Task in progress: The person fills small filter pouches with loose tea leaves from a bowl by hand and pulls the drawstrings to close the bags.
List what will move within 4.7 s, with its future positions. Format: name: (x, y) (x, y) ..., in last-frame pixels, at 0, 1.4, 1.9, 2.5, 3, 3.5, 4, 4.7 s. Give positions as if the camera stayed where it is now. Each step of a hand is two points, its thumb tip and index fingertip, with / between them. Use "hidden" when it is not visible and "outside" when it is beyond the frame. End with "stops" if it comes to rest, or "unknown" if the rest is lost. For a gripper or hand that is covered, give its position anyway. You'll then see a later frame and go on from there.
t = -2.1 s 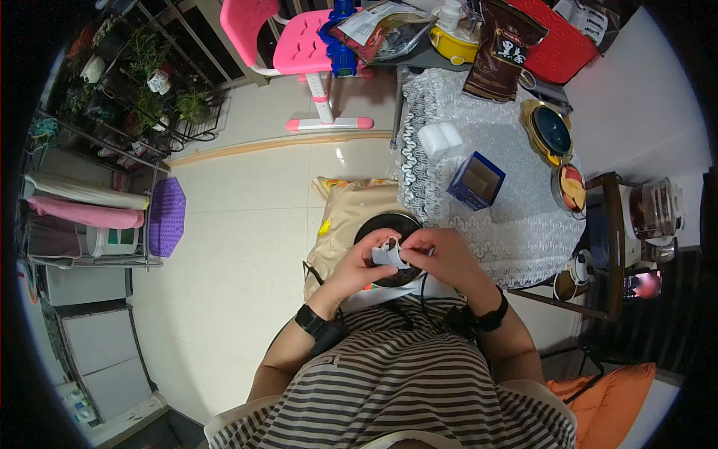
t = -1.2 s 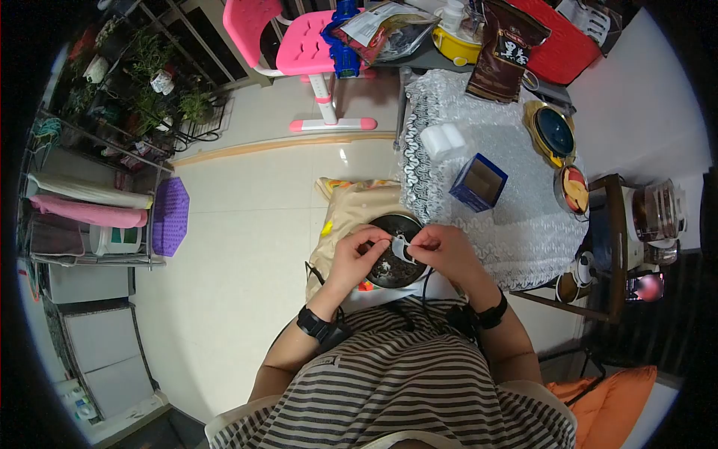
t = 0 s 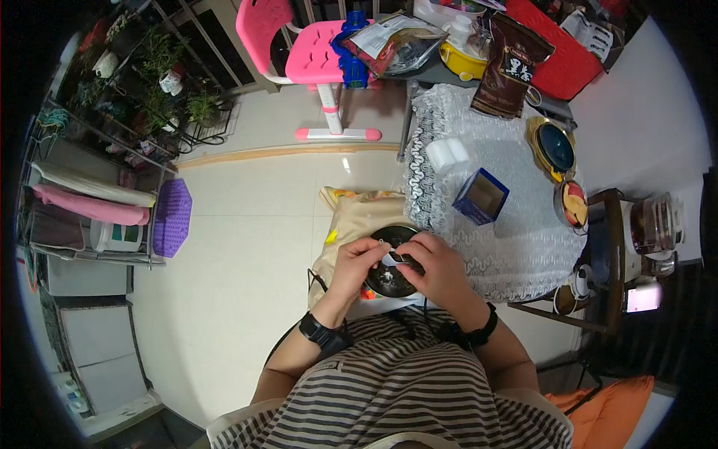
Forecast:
filled white drawstring tea pouch: (389, 259) (402, 272) (391, 260) (387, 253) (392, 259) stops
left hand: (387, 247)/(387, 251) (400, 262)/(404, 259) (376, 243)/(384, 244) (356, 234)/(366, 238) (375, 236)/(382, 238) (385, 244)/(391, 244) (381, 242)/(390, 243) (404, 276)/(406, 247)
right hand: (401, 269)/(402, 253) (409, 254)/(404, 246) (418, 263)/(419, 257) (420, 262)/(421, 262) (408, 263)/(405, 263) (398, 264)/(402, 262) (404, 265)/(404, 264) (411, 260)/(414, 257)

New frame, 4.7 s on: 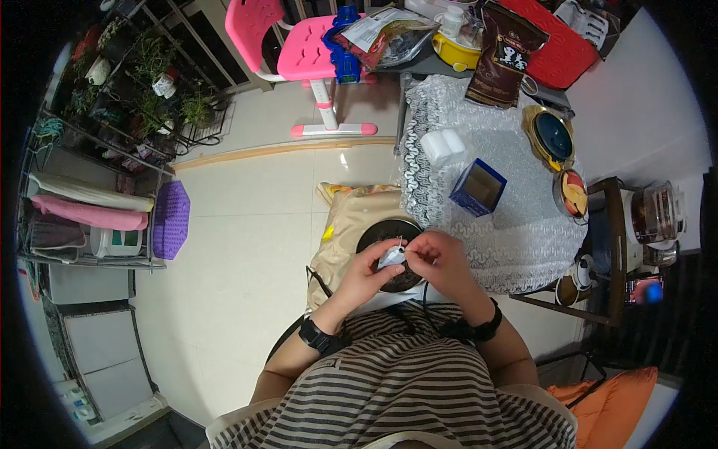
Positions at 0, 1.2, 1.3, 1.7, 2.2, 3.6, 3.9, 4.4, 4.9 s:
filled white drawstring tea pouch: (392, 257) (389, 255) (388, 255) (389, 258) (389, 260) (402, 265) (400, 271) (393, 271) (387, 271)
left hand: (401, 270)/(402, 241) (400, 265)/(400, 240) (399, 266)/(400, 240) (397, 268)/(397, 245) (399, 271)/(401, 247) (395, 254)/(396, 251) (396, 257)/(396, 254) (390, 250)/(394, 249) (388, 243)/(395, 246)
right hand: (407, 254)/(410, 252) (409, 258)/(412, 251) (407, 258)/(412, 254) (411, 252)/(414, 251) (409, 253)/(411, 248) (421, 248)/(424, 242) (409, 256)/(413, 247) (405, 261)/(408, 250) (402, 260)/(404, 245)

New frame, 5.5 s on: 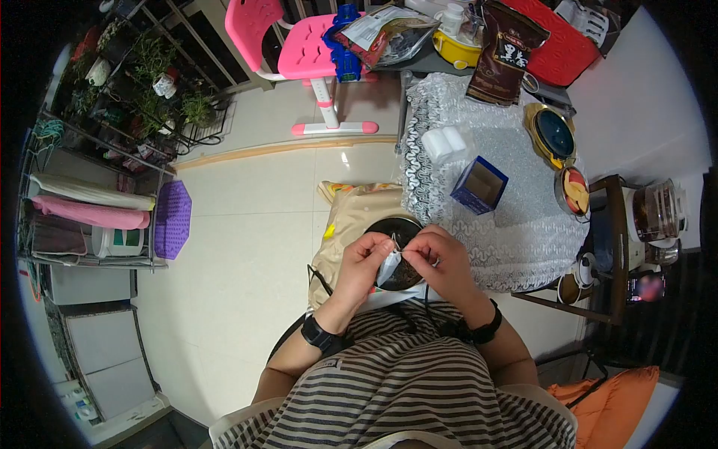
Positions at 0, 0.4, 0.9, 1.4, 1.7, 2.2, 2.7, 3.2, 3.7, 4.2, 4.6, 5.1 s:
filled white drawstring tea pouch: (388, 266) (383, 263) (383, 264) (378, 259) (385, 264) (401, 277) (396, 269) (396, 276) (394, 271) (396, 267) (393, 266) (390, 255)
left hand: (390, 241)/(394, 244) (380, 236)/(385, 237) (382, 239)/(386, 239) (369, 234)/(379, 234) (373, 237)/(379, 239) (393, 262)/(398, 254) (387, 253)/(390, 248) (386, 257)/(389, 251) (385, 254)/(385, 250) (386, 254)/(386, 250) (388, 256)/(387, 251) (381, 249)/(376, 243)
right hand: (408, 255)/(412, 251) (421, 244)/(426, 243) (401, 249)/(394, 238) (402, 256)/(400, 254) (409, 248)/(409, 246) (398, 252)/(396, 243) (398, 257)/(395, 246) (402, 254)/(400, 247) (402, 259)/(399, 237) (401, 253)/(400, 247) (401, 266)/(404, 261) (396, 263)/(399, 257)

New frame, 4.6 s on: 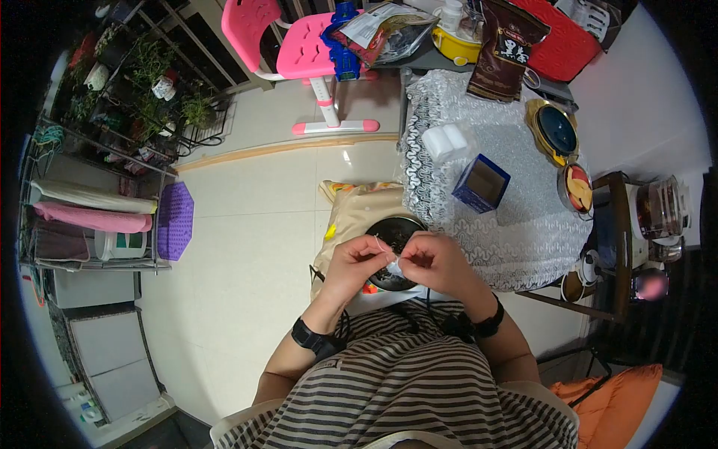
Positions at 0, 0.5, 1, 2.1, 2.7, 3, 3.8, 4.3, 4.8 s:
filled white drawstring tea pouch: (394, 267) (391, 256) (387, 278) (386, 289) (385, 280) (387, 272) (390, 275) (394, 271) (391, 268)
left hand: (389, 256)/(388, 252) (381, 250)/(377, 244) (385, 255)/(380, 259) (391, 266)/(384, 262) (384, 261)/(377, 257) (377, 253)/(372, 250) (392, 262)/(391, 257) (393, 262)/(392, 259) (386, 257)/(387, 253)
right hand: (402, 267)/(405, 262) (397, 264)/(399, 258) (395, 256)/(393, 252) (403, 264)/(397, 265) (404, 264)/(403, 269) (406, 267)/(408, 268) (407, 260)/(417, 246) (403, 259)/(411, 247) (398, 263)/(401, 255)

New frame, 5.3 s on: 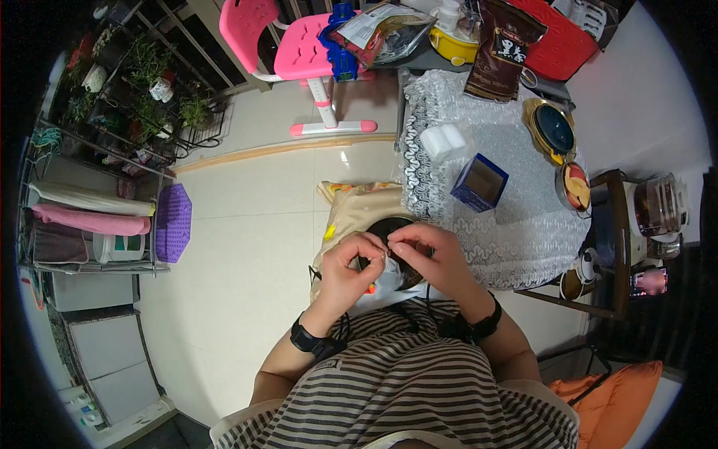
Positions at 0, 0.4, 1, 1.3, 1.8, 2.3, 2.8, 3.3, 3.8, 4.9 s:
filled white drawstring tea pouch: (388, 277) (391, 285) (378, 267) (385, 246) (375, 238) hidden hidden hidden hidden hidden
left hand: (382, 258)/(379, 255) (384, 260)/(379, 261) (370, 245)/(367, 246) (373, 237)/(370, 237) (374, 219)/(372, 207) (326, 217)/(328, 208) (306, 214)/(309, 210) (361, 191)/(361, 184) (441, 164)/(431, 117) (437, 158)/(444, 121)
right hand: (397, 250)/(395, 243) (394, 257)/(390, 254) (397, 263)/(398, 264) (396, 255)/(397, 244) (380, 228)/(388, 216) (420, 51)/(421, 60) (404, 49)/(404, 54) (481, 131)/(484, 131) (478, 135)/(473, 138) (474, 139)/(467, 136)

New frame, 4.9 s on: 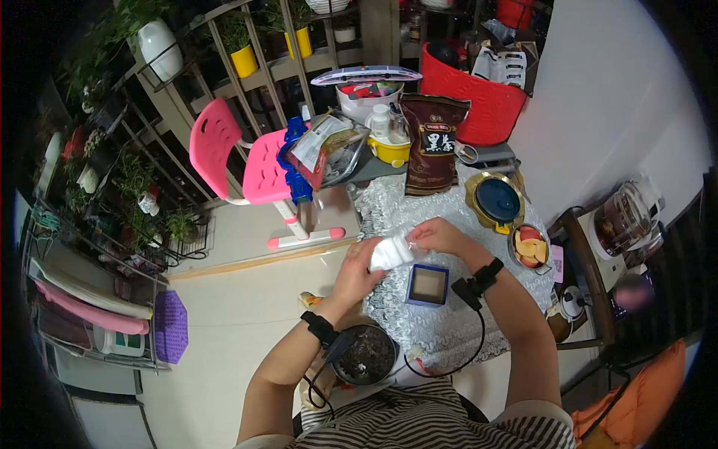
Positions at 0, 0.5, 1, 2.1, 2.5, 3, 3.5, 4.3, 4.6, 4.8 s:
empty white filter pouch: hidden hidden hidden (421, 269) (350, 327) (349, 336) (350, 341) (352, 354) stops
left hand: (381, 271)/(380, 239) (381, 274)/(379, 243) (383, 275)/(381, 243) (391, 278)/(384, 256) (348, 329)/(346, 323) (338, 340)/(341, 339) (343, 342)/(344, 342) (360, 372)/(356, 336) (363, 371)/(360, 345) (359, 367)/(356, 343)
right hand: (412, 244)/(407, 242) (411, 248)/(409, 249) (411, 253)/(406, 251) (430, 264)/(428, 265) (355, 324)/(355, 319) (356, 336)/(357, 333) (359, 340)/(360, 334) (361, 361)/(363, 356) (359, 365)/(359, 362) (357, 365)/(362, 362)

